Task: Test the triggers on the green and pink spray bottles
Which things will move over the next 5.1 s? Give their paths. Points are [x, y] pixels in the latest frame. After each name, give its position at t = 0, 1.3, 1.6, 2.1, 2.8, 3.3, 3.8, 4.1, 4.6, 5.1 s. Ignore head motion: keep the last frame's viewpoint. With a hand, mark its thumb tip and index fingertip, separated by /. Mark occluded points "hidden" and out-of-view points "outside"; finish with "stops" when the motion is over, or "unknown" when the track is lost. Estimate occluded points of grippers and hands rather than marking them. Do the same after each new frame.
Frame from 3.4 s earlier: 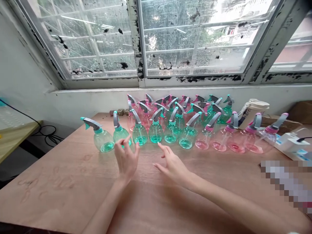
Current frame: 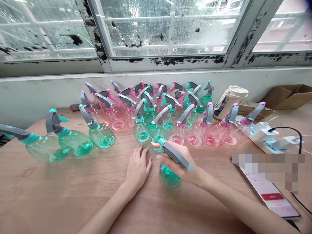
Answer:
green spray bottle with grey trigger head: [171, 170] [171, 172] [170, 171] [169, 171] [169, 173] [171, 174] [171, 175] [146, 174] [118, 143] [120, 132]
left hand: [149, 158]/[149, 151] [150, 158]/[150, 151] [150, 158]/[150, 150] [150, 158]/[150, 149] [150, 158]/[150, 150] [150, 158]/[150, 151] [166, 192]/[160, 163] [150, 184]/[138, 163] [121, 152]/[107, 141] [123, 140]/[108, 130]
right hand: [160, 157]/[156, 153] [158, 159]/[162, 160] [161, 157]/[157, 152] [159, 161]/[158, 153] [160, 162]/[154, 149] [160, 160]/[159, 158] [159, 159]/[157, 148] [123, 164]/[128, 148] [140, 142]/[144, 131] [133, 132]/[143, 116]

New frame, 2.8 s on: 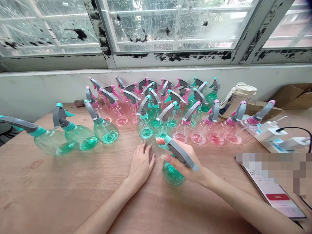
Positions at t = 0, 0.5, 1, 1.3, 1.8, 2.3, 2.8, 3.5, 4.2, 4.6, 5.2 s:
green spray bottle with grey trigger head: [174, 168] [175, 169] [174, 169] [150, 168] [122, 138] [124, 128] stops
green spray bottle with grey trigger head: [145, 125] [145, 125] [145, 125] [145, 125] [145, 125] [145, 125] [141, 128] [152, 173] [165, 181] [163, 166] [169, 167]
left hand: [153, 154]/[153, 147] [153, 154]/[153, 147] [170, 187]/[164, 159] [154, 180]/[141, 159] [125, 148]/[111, 136] [126, 136]/[112, 126] [127, 164]/[122, 150] [129, 149]/[131, 143] [154, 162]/[159, 166] [151, 158]/[154, 159] [148, 157]/[149, 151]
right hand: [165, 157]/[159, 145] [165, 155]/[164, 154] [163, 155]/[162, 144] [128, 158]/[133, 143] [144, 138]/[148, 127] [137, 128]/[146, 113] [136, 123]/[144, 117] [149, 179]/[152, 166] [150, 165]/[152, 147] [158, 154]/[150, 137] [159, 149]/[165, 154]

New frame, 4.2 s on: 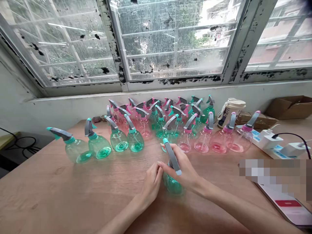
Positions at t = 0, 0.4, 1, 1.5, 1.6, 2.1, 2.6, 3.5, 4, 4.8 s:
green spray bottle with grey trigger head: [173, 177] [170, 166] [175, 164] [174, 161] [174, 161] [175, 161] [178, 159] [175, 160] [172, 158] [174, 163]
left hand: [162, 165]/[167, 170] [160, 163]/[163, 165] [156, 164]/[157, 158] [157, 165]/[158, 158] [157, 165]/[158, 158] [157, 165]/[157, 156] [157, 165]/[158, 155] [158, 165]/[158, 155] [158, 165]/[158, 155] [175, 184]/[168, 160]
right hand: [160, 163]/[161, 149] [166, 156]/[159, 141] [167, 150]/[172, 155] [167, 153]/[163, 146] [167, 153]/[163, 148] [168, 153]/[164, 152] [167, 152]/[169, 154] [165, 153]/[169, 158] [167, 153]/[162, 146] [166, 155]/[167, 146]

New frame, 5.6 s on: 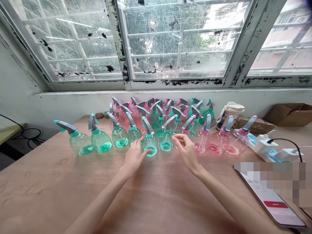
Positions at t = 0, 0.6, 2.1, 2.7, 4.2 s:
green spray bottle with grey trigger head: [166, 138] [166, 138] [179, 161] stops
left hand: [150, 149]/[144, 137] [148, 149]/[142, 140] [158, 154]/[158, 153] [158, 157]/[158, 162] [163, 165]/[166, 157]
right hand: [174, 138]/[174, 138] [161, 136]/[172, 128] [176, 146]/[171, 141] [174, 147]/[171, 142] [172, 147]/[174, 148]

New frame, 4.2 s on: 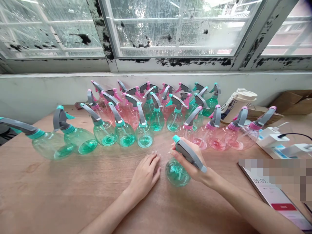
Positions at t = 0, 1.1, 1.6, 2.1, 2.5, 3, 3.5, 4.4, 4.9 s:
green spray bottle with grey trigger head: [178, 169] [180, 170] [179, 169] [179, 172] [171, 172] [164, 162] [160, 143] [162, 133] [162, 133]
left hand: [159, 167]/[162, 157] [158, 167]/[159, 150] [159, 167]/[160, 151] [161, 168]/[162, 157] [178, 197]/[165, 159] [169, 178]/[156, 150] [158, 169]/[155, 150] [156, 168]/[159, 154] [157, 166]/[159, 156]
right hand: [171, 152]/[173, 153] [172, 153]/[173, 152] [173, 155]/[168, 144] [174, 155]/[174, 156] [164, 159]/[160, 146] [164, 167]/[171, 155] [162, 143]/[170, 134] [186, 136]/[196, 133] [181, 140]/[192, 133]

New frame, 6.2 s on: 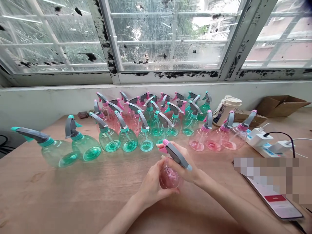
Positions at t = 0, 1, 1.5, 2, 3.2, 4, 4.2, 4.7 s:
pink spray bottle with grey trigger head: [171, 174] [175, 160] [176, 160] [176, 159] [176, 162] [176, 163] [175, 166] [187, 154]
left hand: [179, 193]/[170, 160] [162, 168]/[161, 158] [162, 170]/[161, 161] stops
right hand: [165, 158]/[160, 149] [169, 145]/[166, 140] [170, 144]/[169, 141] [170, 143]/[171, 144] [168, 148]/[167, 142] [169, 153]/[166, 141] [167, 159]/[167, 140] [184, 155]/[190, 143]

